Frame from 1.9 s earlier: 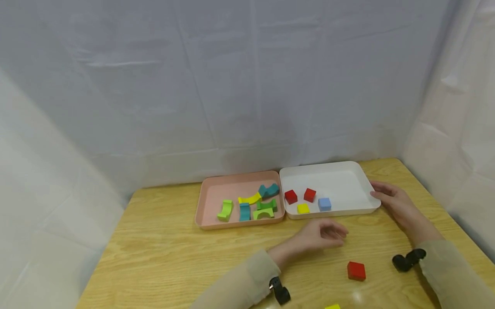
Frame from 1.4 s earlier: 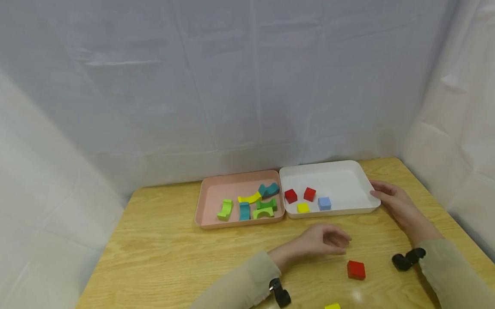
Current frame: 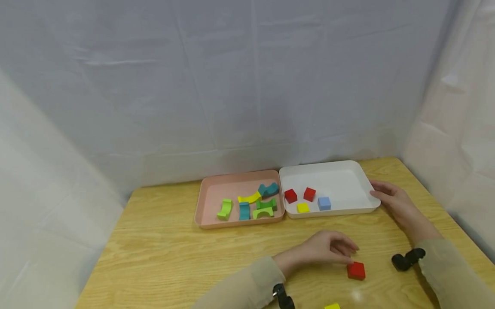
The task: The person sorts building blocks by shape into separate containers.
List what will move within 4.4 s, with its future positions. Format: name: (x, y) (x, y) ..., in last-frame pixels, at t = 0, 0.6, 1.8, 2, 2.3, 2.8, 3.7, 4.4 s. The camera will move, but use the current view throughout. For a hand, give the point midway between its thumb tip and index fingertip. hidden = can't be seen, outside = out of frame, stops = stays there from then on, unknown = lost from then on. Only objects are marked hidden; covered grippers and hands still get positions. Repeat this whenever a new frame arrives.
red cube block: (357, 271) (357, 271) (357, 269) (357, 268) (357, 267) (357, 265) (356, 261) (352, 245)
left hand: (345, 252) (347, 259) (345, 263) (345, 262) (345, 260) (344, 259) (344, 254) (340, 239)

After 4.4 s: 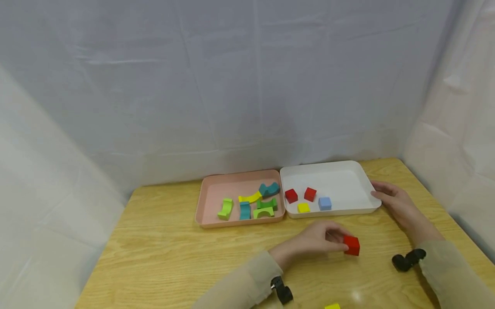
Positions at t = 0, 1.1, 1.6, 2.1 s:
red cube block: (352, 245) (332, 215) (326, 208) (320, 201)
left hand: (340, 239) (321, 211) (315, 205) (310, 198)

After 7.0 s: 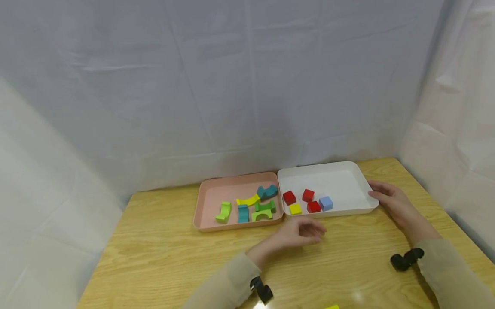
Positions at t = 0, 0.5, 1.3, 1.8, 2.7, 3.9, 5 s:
yellow cube block: (333, 307) (333, 307) (333, 307) (333, 307) (334, 307) (335, 304) (335, 291)
left hand: (314, 231) (314, 241) (318, 267) (325, 284) (327, 300) (326, 295) (325, 281)

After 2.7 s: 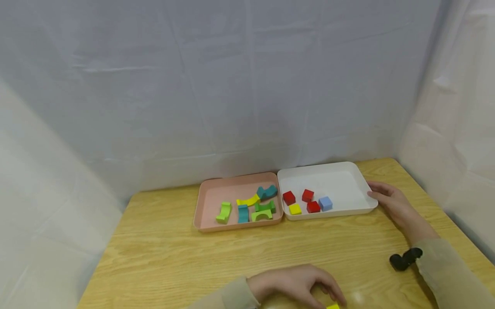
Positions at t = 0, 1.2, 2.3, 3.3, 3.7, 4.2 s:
yellow cube block: (333, 306) (335, 304) (334, 291) (324, 249) (316, 228) (309, 214)
left hand: (327, 299) (326, 295) (325, 281) (315, 241) (307, 223) (300, 209)

